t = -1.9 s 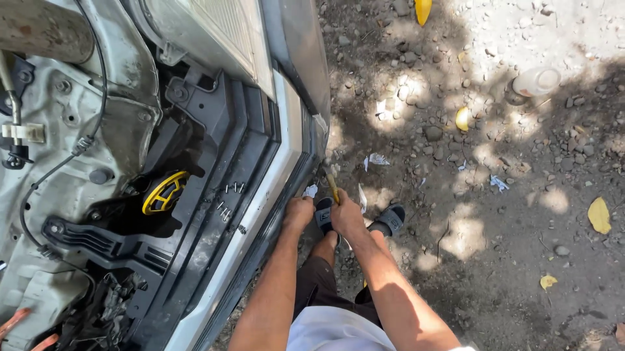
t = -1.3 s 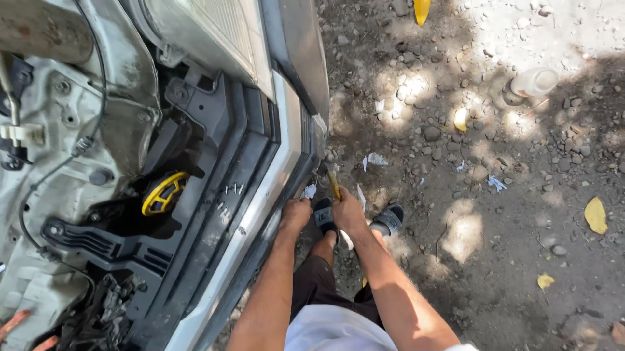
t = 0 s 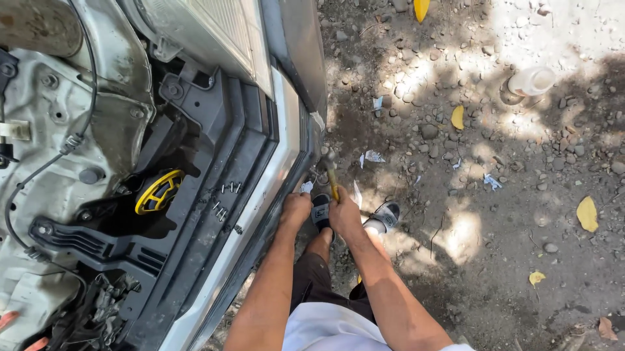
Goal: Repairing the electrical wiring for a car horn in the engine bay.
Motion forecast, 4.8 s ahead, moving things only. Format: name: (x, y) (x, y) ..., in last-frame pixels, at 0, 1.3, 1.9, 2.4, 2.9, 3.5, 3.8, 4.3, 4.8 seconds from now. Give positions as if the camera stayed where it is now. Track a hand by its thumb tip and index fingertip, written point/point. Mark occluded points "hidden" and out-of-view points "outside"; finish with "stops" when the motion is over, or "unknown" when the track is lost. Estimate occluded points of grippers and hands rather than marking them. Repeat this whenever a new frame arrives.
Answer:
left hand: (312, 203)/(306, 199) (310, 197)/(305, 196) (310, 195)/(307, 195) (315, 194)/(308, 191) (316, 195)/(308, 190) (312, 191)/(308, 186) (310, 188)/(309, 187) (307, 199)/(305, 197) (305, 203)/(303, 197)

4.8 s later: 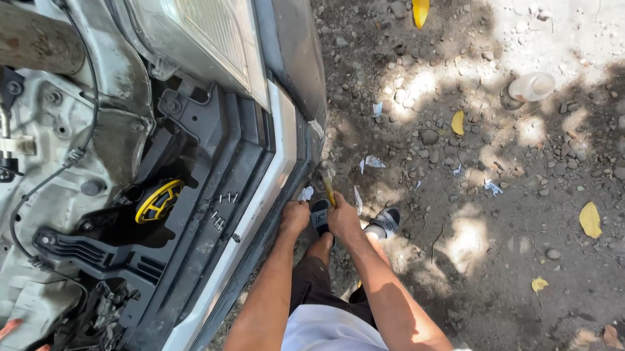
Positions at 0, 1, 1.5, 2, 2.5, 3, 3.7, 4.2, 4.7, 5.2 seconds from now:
yellow-handled hammer: (331, 196) (190, 309) outside outside outside outside stops
yellow needle-nose pliers: hidden outside outside outside outside outside outside outside outside (144, 343)
left hand: (305, 210)/(303, 203) (283, 311)/(281, 308) outside outside outside outside outside outside outside outside
right hand: (333, 205)/(334, 191) (352, 241)/(353, 231) outside outside outside outside outside outside outside outside

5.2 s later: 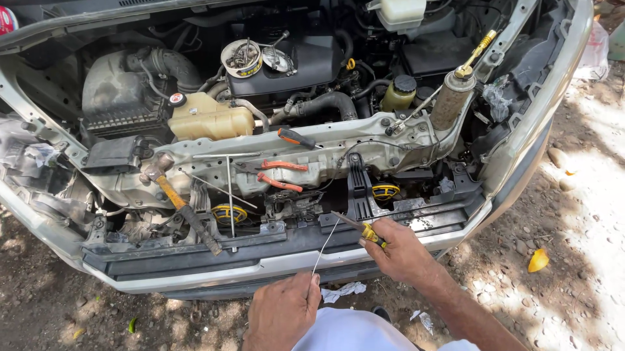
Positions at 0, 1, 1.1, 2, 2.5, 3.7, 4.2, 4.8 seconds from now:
thin metal wire: (318, 258) (330, 232) (331, 232) (334, 234) (336, 233) (382, 262) (375, 250) (381, 239)
yellow needle-nose pliers: (368, 232) (370, 251) (369, 250) (364, 256) (363, 258) (405, 293) (405, 280) (417, 293)
left hand: (315, 280)/(309, 285) (327, 245)/(333, 228) (328, 246)/(334, 227) (332, 241)/(338, 232) (334, 237)/(340, 230) (380, 264)/(383, 268) (371, 253)/(370, 254) (373, 246)/(372, 246)
right hand: (363, 243)/(373, 242) (361, 262)/(367, 254) (361, 261)/(367, 254) (359, 267)/(363, 261) (357, 267)/(369, 274) (410, 286)/(405, 295) (403, 280)/(397, 286) (415, 293)/(411, 299)

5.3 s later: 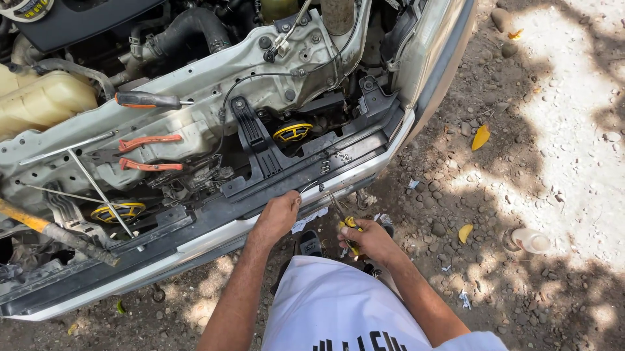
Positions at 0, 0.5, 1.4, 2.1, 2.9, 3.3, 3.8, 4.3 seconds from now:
thin metal wire: (304, 189) (303, 189) (301, 190) (300, 188) (300, 189) (304, 191) (308, 191) (294, 200)
yellow needle-nose pliers: (348, 224) (333, 214) (330, 212) (328, 208) (328, 208) (330, 214) (339, 222) (328, 229)
left hand: (298, 200)/(297, 202) (296, 200)/(294, 201) (300, 194)/(290, 208) (299, 193)/(291, 209) (300, 193)/(290, 208) (301, 195)/(298, 199) (305, 199)/(310, 192) (291, 213)/(296, 205)
right hand: (342, 229)/(341, 233) (333, 214)/(327, 219) (324, 218)/(324, 222) (322, 218)/(326, 220) (323, 217)/(331, 220) (327, 221)/(335, 225) (332, 233)/(343, 228) (318, 241)/(325, 236)

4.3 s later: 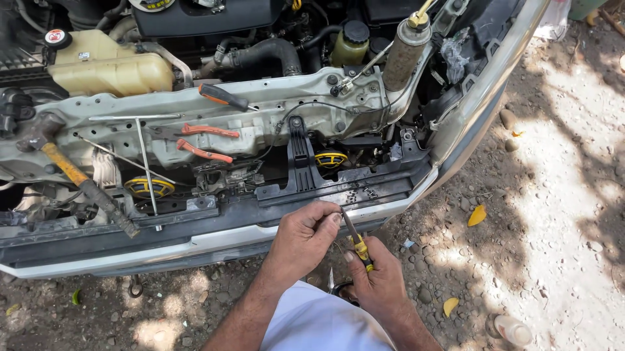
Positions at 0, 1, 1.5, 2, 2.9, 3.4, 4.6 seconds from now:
thin metal wire: (338, 212) (349, 221) (356, 226) (359, 235) (348, 234) (351, 227) (348, 229)
yellow needle-nose pliers: (359, 247) (370, 260) (371, 260) (368, 265) (369, 257) (372, 252) (362, 242)
left hand: (337, 221)/(340, 215) (340, 230)/(351, 218) (351, 244)/(352, 213) (347, 247)/(359, 233) (353, 245)/(359, 233) (352, 241)/(353, 217) (347, 237)/(342, 237)
right hand: (349, 255)/(355, 253) (361, 282)/(358, 278) (363, 276)/(353, 256) (364, 282)/(351, 275) (359, 268)/(355, 267) (363, 263)/(355, 263) (355, 256)/(350, 247)

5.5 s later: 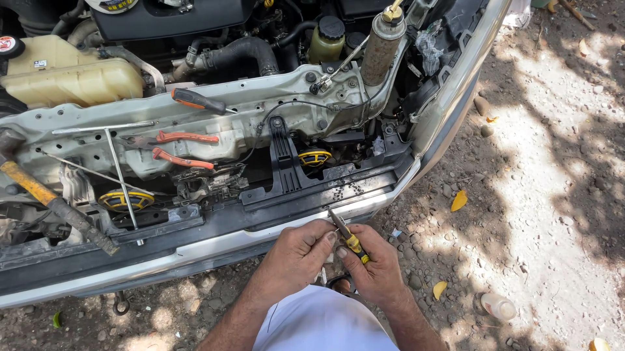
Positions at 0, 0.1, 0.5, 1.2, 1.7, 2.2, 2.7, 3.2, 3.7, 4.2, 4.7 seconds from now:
thin metal wire: (334, 230) (334, 229) (336, 225) (335, 225) (326, 224) (319, 230) (299, 277) (297, 276) (323, 233) (329, 239) (328, 236)
yellow needle-nose pliers: (351, 241) (351, 240) (353, 234) (352, 233) (348, 238) (337, 247) (338, 251) (341, 261) (348, 271) (355, 272) (354, 268)
left hand: (333, 237)/(342, 240) (334, 237)/(342, 239) (335, 232)/(343, 237) (333, 233)/(343, 235) (336, 238)/(334, 218) (331, 239)/(337, 235) (315, 233)/(327, 232) (315, 231)/(319, 234) (322, 235)/(324, 237) (328, 241)/(329, 242) (327, 236)/(328, 237)
right hand: (341, 250)/(343, 231) (340, 250)/(342, 231) (340, 244)/(342, 223) (338, 243)/(341, 226) (336, 252)/(346, 219) (325, 252)/(332, 247) (331, 261)/(332, 252) (337, 275)/(330, 272) (354, 294)/(346, 289) (358, 285)/(351, 289) (356, 279)/(353, 284)

